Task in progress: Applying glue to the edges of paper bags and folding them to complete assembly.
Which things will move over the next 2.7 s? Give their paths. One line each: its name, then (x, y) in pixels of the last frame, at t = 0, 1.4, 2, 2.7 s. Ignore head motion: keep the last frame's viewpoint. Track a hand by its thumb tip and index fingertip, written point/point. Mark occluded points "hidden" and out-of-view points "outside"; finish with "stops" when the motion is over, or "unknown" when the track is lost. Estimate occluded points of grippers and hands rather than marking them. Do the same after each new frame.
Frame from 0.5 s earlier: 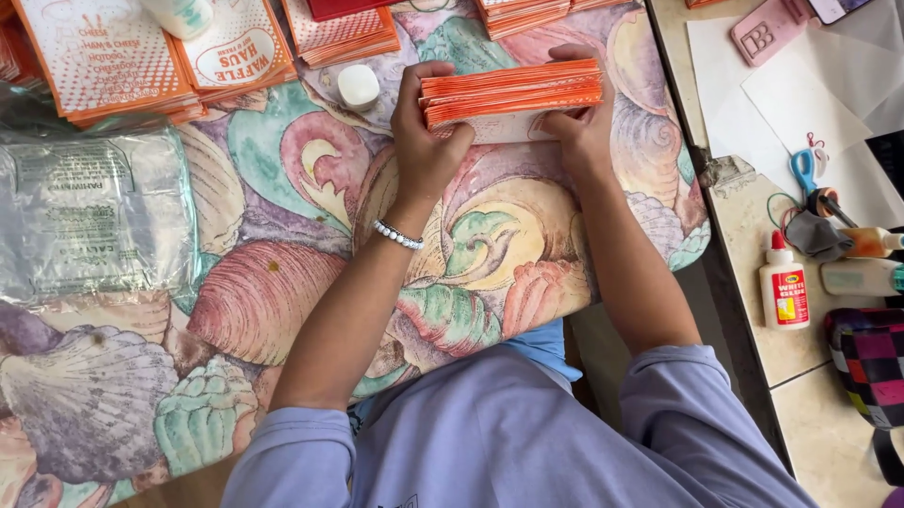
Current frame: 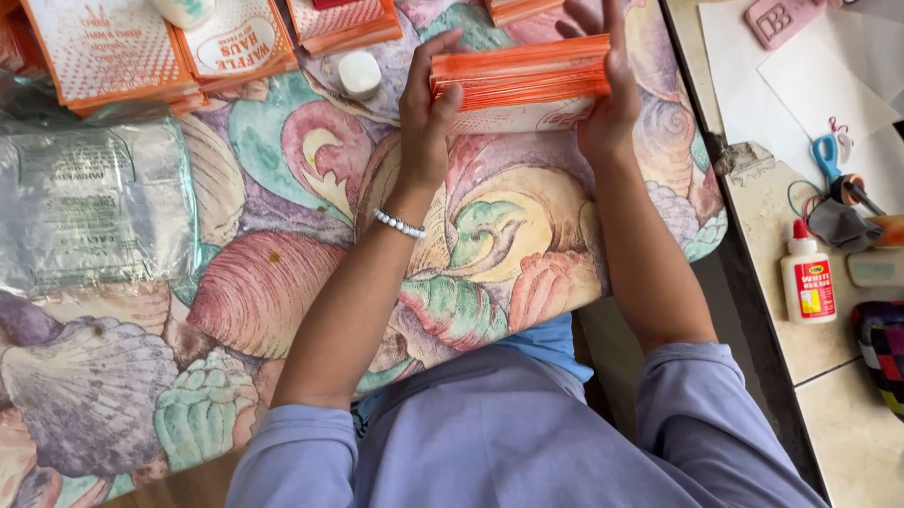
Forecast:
stack of orange and white paper bags: (520, 85) (480, 92) (468, 107) (468, 102)
left hand: (453, 87)/(459, 37) (343, 83)/(387, 27) (451, 140)/(424, 104) (455, 147)/(427, 101)
right hand: (617, 59)/outside (515, 88)/(498, 56) (485, 128)/(494, 81) (488, 126)/(558, 20)

